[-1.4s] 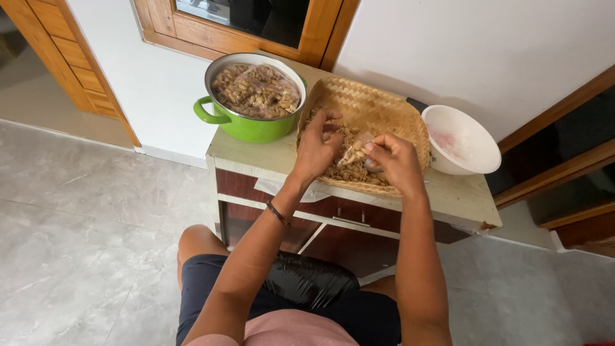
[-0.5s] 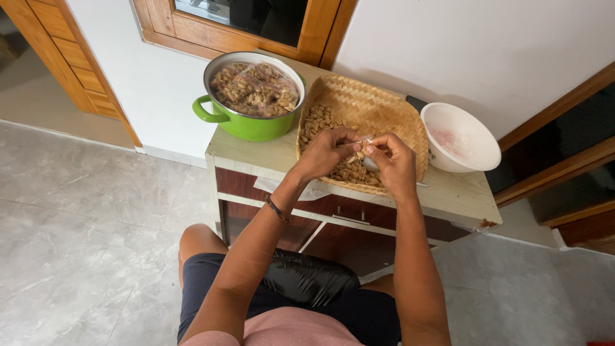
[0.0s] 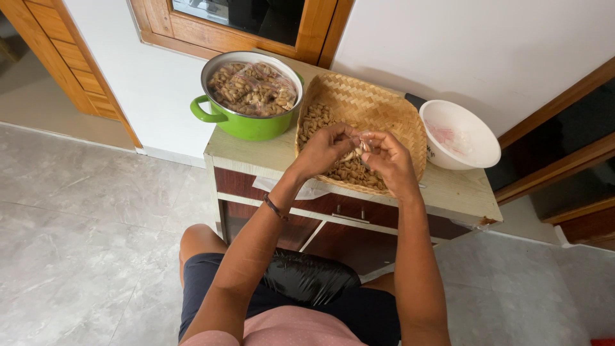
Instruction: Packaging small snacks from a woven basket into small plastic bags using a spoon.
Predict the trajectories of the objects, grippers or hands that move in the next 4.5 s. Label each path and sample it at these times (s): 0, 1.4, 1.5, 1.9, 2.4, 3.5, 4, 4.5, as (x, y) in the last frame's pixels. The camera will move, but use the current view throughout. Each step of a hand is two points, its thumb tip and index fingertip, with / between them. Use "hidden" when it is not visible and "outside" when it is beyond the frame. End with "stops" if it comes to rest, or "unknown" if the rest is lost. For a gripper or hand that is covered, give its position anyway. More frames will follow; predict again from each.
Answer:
small clear plastic snack bag: (356, 150) (357, 147) (361, 144) (363, 146) (360, 146) (354, 151) (364, 139) (363, 137)
left hand: (356, 146)/(359, 141) (360, 147)/(363, 139) (367, 156)/(366, 147) (365, 158)/(361, 152) (363, 149)/(363, 144) (356, 139)/(360, 142) (364, 149)/(367, 142) (362, 147)/(365, 137)
right hand: (361, 156)/(364, 134) (362, 148)/(365, 145) (365, 146)/(367, 146) (369, 146)/(371, 150) (369, 147)/(371, 143) (364, 150)/(367, 149) (378, 143)/(378, 144) (382, 144)/(379, 140)

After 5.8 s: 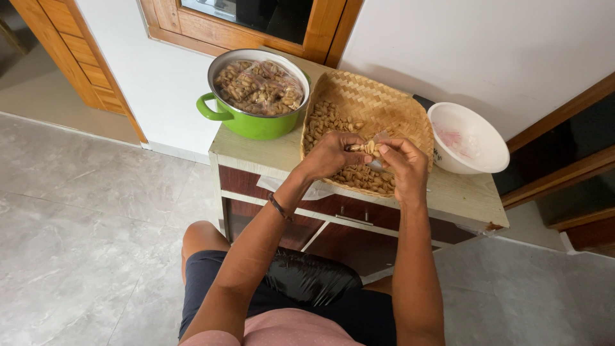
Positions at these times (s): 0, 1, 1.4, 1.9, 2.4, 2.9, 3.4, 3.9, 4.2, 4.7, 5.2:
small clear plastic snack bag: (370, 147) (377, 153) (376, 149) (377, 148) (377, 152) (379, 155) (371, 146) (280, 75) (273, 85) hidden hidden
left hand: (373, 156)/(372, 153) (367, 160)/(370, 151) (368, 167)/(368, 153) (364, 164)/(369, 148) (360, 143)/(359, 149) (368, 148)/(370, 132) (373, 158)/(375, 144) (288, 69)/(275, 59) (258, 69)/(261, 71) (307, 84)/(285, 56) (304, 82)/(285, 66)
right hand: (380, 147)/(382, 143) (387, 142)/(388, 141) (397, 140)/(397, 143) (397, 141)/(397, 143) (396, 140)/(394, 146) (389, 142)/(390, 148) (412, 137)/(406, 139) (407, 138)/(405, 136) (407, 137)/(405, 136) (404, 138)/(402, 136) (499, 115)/(498, 108)

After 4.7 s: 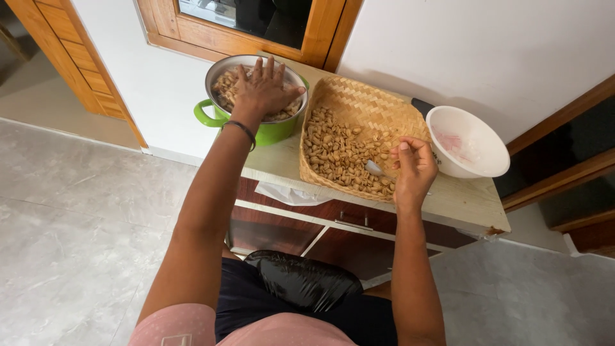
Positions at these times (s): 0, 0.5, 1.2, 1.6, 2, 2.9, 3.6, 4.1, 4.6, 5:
small clear plastic snack bag: hidden hidden hidden (503, 129) (434, 193) (328, 291) (328, 292) (366, 263) (389, 138) (385, 135)
left hand: (305, 89)/(283, 62) (302, 87)/(283, 71) (302, 89)/(283, 77) (304, 88)/(283, 72) (303, 87)/(282, 71) (303, 83)/(281, 68) (303, 80)/(282, 68) (291, 49)/(286, 40) (381, 169)/(396, 139) (372, 145)/(376, 139)
right hand: (403, 143)/(401, 141) (498, 120)/(497, 113) (461, 146)/(461, 145) (521, 116)/(504, 115) (484, 200)/(467, 203) (333, 275)/(329, 290) (331, 276)/(327, 290) (375, 246)/(365, 255) (405, 114)/(391, 115) (402, 117)/(389, 115)

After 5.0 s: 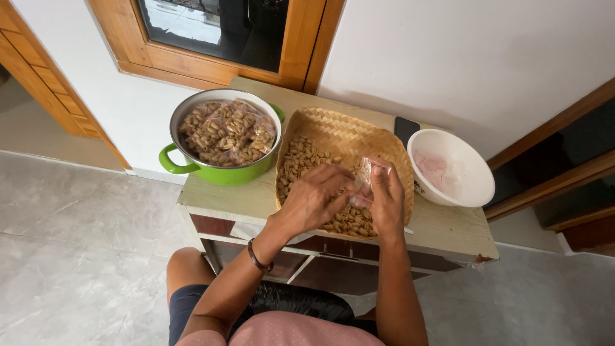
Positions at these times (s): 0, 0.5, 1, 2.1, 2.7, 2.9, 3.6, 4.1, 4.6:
small clear plastic snack bag: (363, 183) (357, 187) (345, 186) (351, 193) (352, 199) (354, 198) (350, 200) (352, 200) (344, 192)
left hand: (350, 194)/(354, 188) (342, 186)/(348, 185) (346, 192)/(342, 165) (353, 213)/(360, 176) (355, 213)/(358, 183) (354, 213)/(358, 185) (351, 216)/(357, 183) (351, 216)/(357, 186) (347, 208)/(348, 176)
right hand: (379, 165)/(368, 158) (386, 176)/(389, 158) (358, 187)/(361, 183) (357, 194)/(359, 182) (361, 197)/(347, 196) (349, 204)/(342, 197) (360, 196)/(349, 214) (362, 190)/(353, 219) (394, 190)/(378, 190)

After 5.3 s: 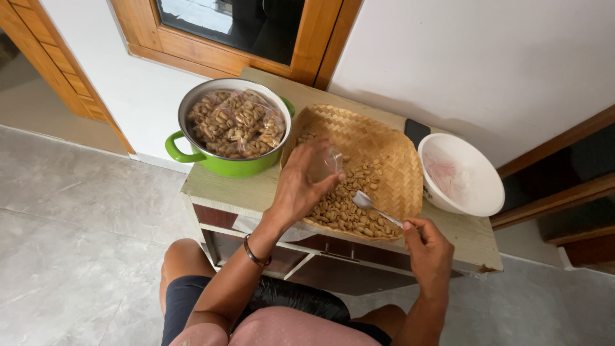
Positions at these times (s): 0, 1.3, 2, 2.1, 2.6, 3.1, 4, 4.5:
metal spoon: (381, 213) (382, 191) (388, 185) (397, 197) (366, 210) (379, 190) (374, 204) (358, 221)
right hand: (406, 224)/(403, 225) (399, 193)/(400, 190) (421, 191)/(416, 188) (430, 195)/(423, 191) (377, 207)/(372, 198) (409, 198)/(401, 193) (413, 209)/(402, 205) (377, 221)/(367, 218)

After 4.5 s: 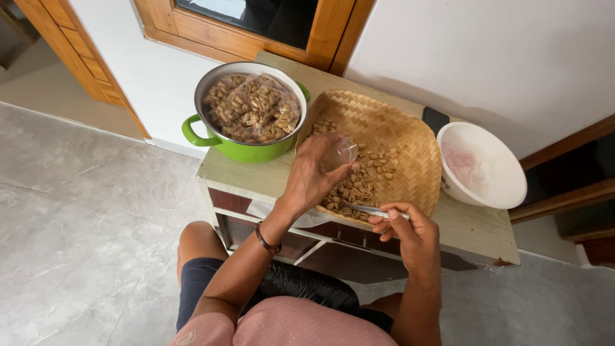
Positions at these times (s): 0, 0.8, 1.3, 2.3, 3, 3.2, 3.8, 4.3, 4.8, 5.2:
small clear plastic snack bag: (343, 153) (352, 172) (358, 175) (339, 158) (338, 158) (346, 162) (346, 162) (352, 168) (375, 179) (385, 176)
metal spoon: (372, 210) (418, 189) (402, 169) (382, 186) (403, 188) (421, 175) (410, 173) (376, 207) stops
left hand: (356, 168)/(341, 139) (359, 187)/(356, 159) (358, 191)/(359, 166) (352, 173)/(343, 142) (351, 172)/(345, 134) (352, 175)/(351, 143) (352, 175)/(350, 139) (355, 186)/(359, 146) (358, 181)/(351, 135) (346, 159)/(345, 130)
right hand: (392, 211)/(381, 208) (474, 195)/(460, 194) (450, 150)/(433, 152) (419, 175)/(407, 181) (458, 188)/(446, 185) (481, 181)/(466, 180) (463, 190)/(448, 184) (399, 188)/(400, 178) (396, 172)/(394, 175) (403, 173)/(405, 175)

